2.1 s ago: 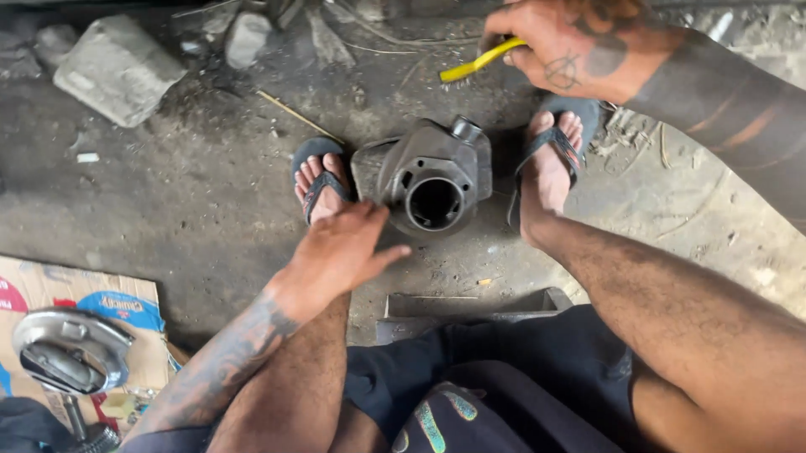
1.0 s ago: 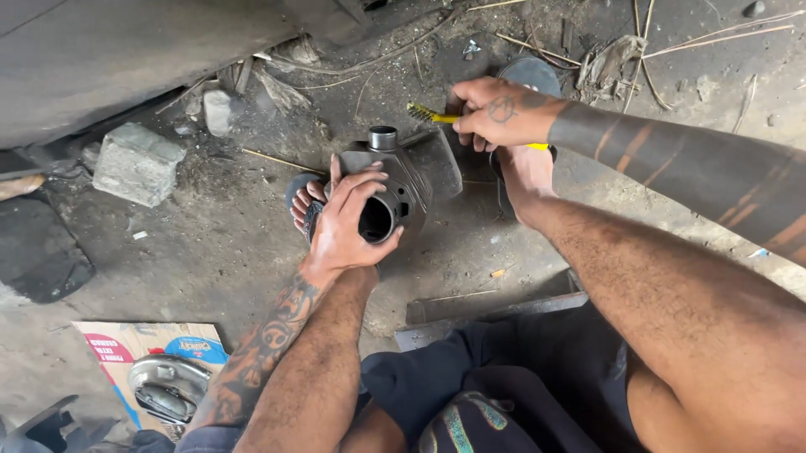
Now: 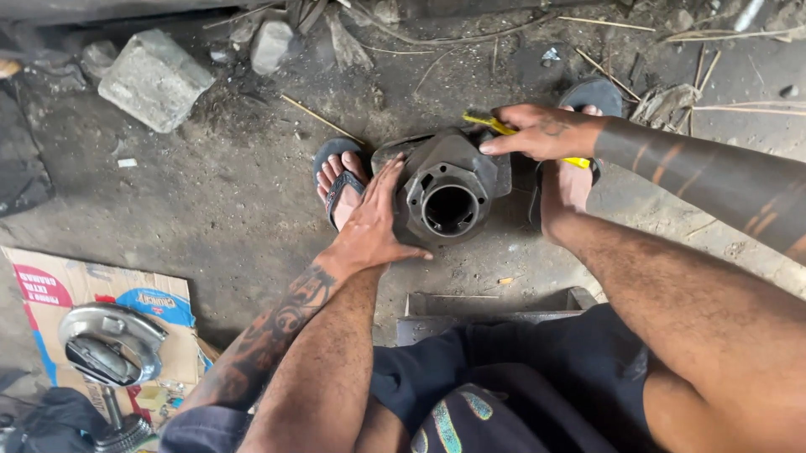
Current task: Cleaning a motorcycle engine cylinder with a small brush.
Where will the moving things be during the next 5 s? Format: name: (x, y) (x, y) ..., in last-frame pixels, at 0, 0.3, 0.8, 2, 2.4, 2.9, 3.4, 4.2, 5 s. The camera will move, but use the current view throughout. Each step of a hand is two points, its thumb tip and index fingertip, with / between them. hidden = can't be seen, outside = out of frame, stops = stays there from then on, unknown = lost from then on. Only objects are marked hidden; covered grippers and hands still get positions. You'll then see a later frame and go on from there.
finned metal engine cylinder: (445, 189) (445, 195) (437, 190) (424, 187) (440, 184) (442, 180) (441, 181) (432, 181) (412, 163)
small yellow wire brush: (525, 138) (521, 152) (510, 154) (518, 166) (527, 159) (530, 161) (547, 100) (512, 84) (598, 69)
left hand: (433, 259)/(403, 162) (441, 263)/(435, 190) (462, 227)/(470, 198) (410, 137)/(430, 119) (428, 129)/(441, 109) (454, 233)/(449, 142) (444, 225)/(439, 148) (433, 224)/(428, 151) (414, 200)/(389, 127)
right hand: (486, 148)/(513, 138) (484, 153)/(508, 151) (473, 151)/(485, 145) (460, 138)/(478, 162) (472, 138)/(493, 160) (477, 138)/(494, 165) (533, 92)/(536, 116) (492, 147)/(497, 149) (544, 86)/(563, 80)

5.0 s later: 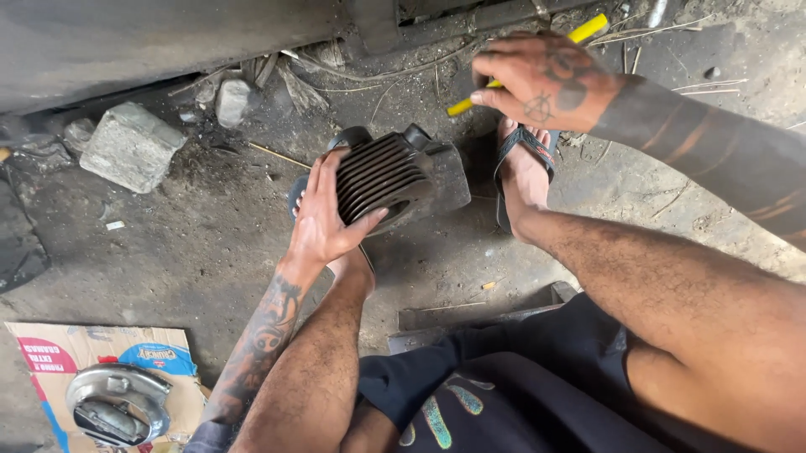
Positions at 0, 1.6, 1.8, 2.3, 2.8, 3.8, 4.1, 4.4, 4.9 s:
finned metal engine cylinder: (378, 180) (408, 218) (404, 220) (423, 224) (419, 216) (418, 212) stops
small yellow wire brush: (526, 67) (709, 197) (770, 220) outside (719, 252) (501, 240) (484, 214) (485, 214) (512, 265)
left hand: (384, 213)/(350, 151) (389, 270)/(386, 195) (379, 268)/(384, 192) (415, 255)/(416, 196) (415, 249)/(406, 192) (418, 251)/(403, 198) (418, 251)/(404, 198) (418, 248)/(401, 194) (416, 249)/(400, 191)
right hand: (483, 91)/(498, 82) (695, 212)/(691, 188) (746, 236)/(752, 208) outside unknown

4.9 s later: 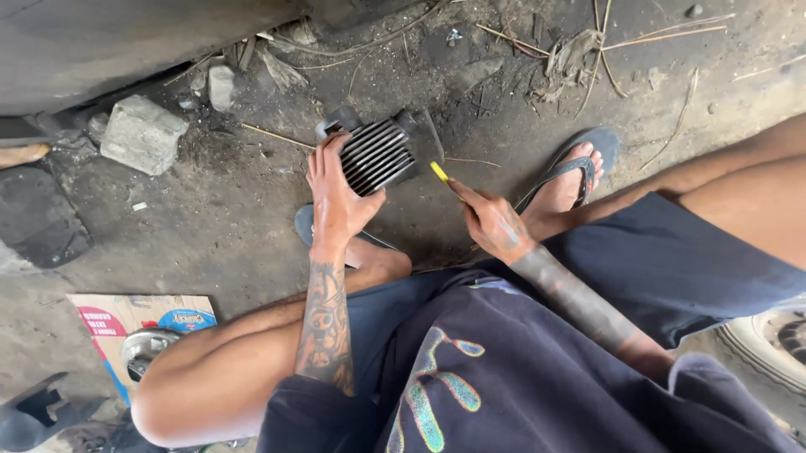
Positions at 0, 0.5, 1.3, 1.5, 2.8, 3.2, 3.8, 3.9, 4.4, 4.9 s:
small yellow wire brush: (469, 203) (449, 176) (447, 170) (443, 172) (464, 160) (455, 156) (428, 151) (419, 135) (443, 164) (483, 155)
right hand: (461, 201)/(447, 176) (450, 183)/(437, 156) (444, 173)/(426, 149) (446, 173)/(426, 150) (463, 165)/(457, 136) (452, 161)/(439, 140) (429, 144)/(409, 130) (426, 135)/(403, 121) (448, 161)/(430, 151) (481, 158)/(472, 145)

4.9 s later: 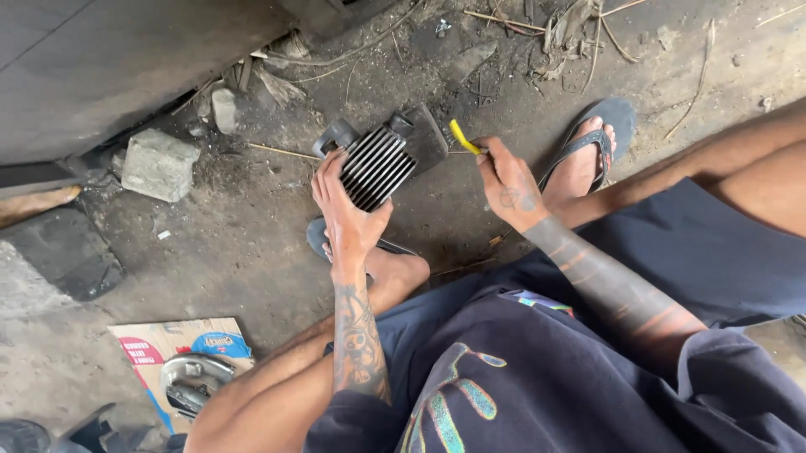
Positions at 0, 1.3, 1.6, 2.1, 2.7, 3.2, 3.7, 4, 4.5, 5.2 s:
finned metal engine cylinder: (374, 166) (371, 168) (372, 170) (380, 170) (377, 174) (382, 183) (410, 194) (424, 205) (395, 185) (383, 165)
small yellow wire brush: (485, 155) (458, 162) (418, 156) (473, 166) (493, 179) (463, 149) (461, 154) (469, 160) (441, 138) (460, 121)
left hand: (387, 200)/(349, 154) (387, 197)/(341, 159) (388, 199)/(342, 158) (390, 200)/(347, 158) (391, 205)/(345, 162) (396, 215)/(356, 184) (429, 236)/(406, 208) (434, 225)/(379, 185) (423, 223)/(367, 189) (399, 180)/(351, 152)
right hand: (483, 158)/(473, 145) (452, 158)/(447, 152) (410, 154)/(409, 148) (470, 167)/(471, 161) (489, 174)/(496, 175) (436, 140)/(442, 138) (425, 148)/(451, 140) (436, 160)/(461, 147) (415, 147)/(437, 143) (455, 116)/(448, 115)

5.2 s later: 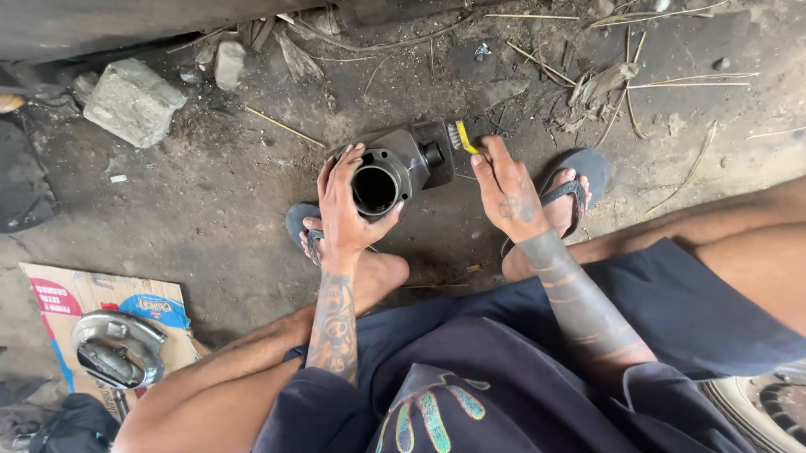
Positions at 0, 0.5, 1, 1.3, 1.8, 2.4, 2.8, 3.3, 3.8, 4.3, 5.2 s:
small yellow wire brush: (484, 161) (508, 158) (482, 200) (462, 149) (483, 95) (509, 116) (446, 72) (425, 48) (384, 103) (356, 94) (331, 104)
left hand: (404, 199)/(364, 159) (351, 239)/(335, 177) (328, 254)/(336, 194) (355, 270)/(372, 212) (354, 257)/(372, 206) (355, 245)/(353, 223) (355, 242)/(350, 212) (348, 263)/(361, 214) (357, 267)/(371, 211) (296, 299)/(287, 297) (168, 356)/(218, 351)
right hand: (481, 155)/(473, 151) (491, 155)/(489, 148) (471, 193)/(461, 171) (438, 143)/(438, 133) (470, 81)/(461, 80) (487, 159)/(483, 156) (437, 107)/(429, 112) (410, 79)/(406, 82) (369, 123)/(363, 121) (352, 126)/(352, 134) (333, 122)/(340, 135)

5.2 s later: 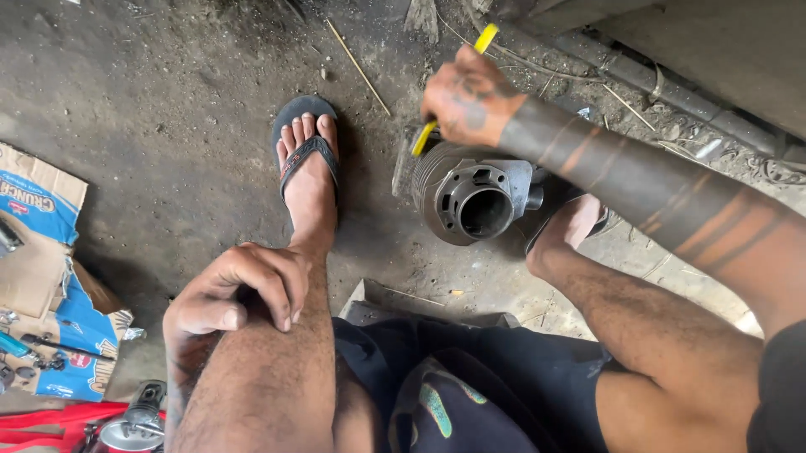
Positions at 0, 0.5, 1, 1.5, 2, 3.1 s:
small yellow wire brush: (452, 91) (478, 73) (477, 104) (475, 92) (435, 94) (417, 121)
left hand: (237, 325)/(281, 331) (261, 314)/(262, 320) (330, 153)/(318, 123) (334, 152)/(318, 122) (327, 152)/(317, 119) (327, 149)/(317, 118)
right hand: (442, 108)/(437, 124) (461, 86)/(444, 95) (464, 117)/(449, 128) (456, 117)/(447, 130) (428, 122)/(428, 135) (416, 151)/(413, 157)

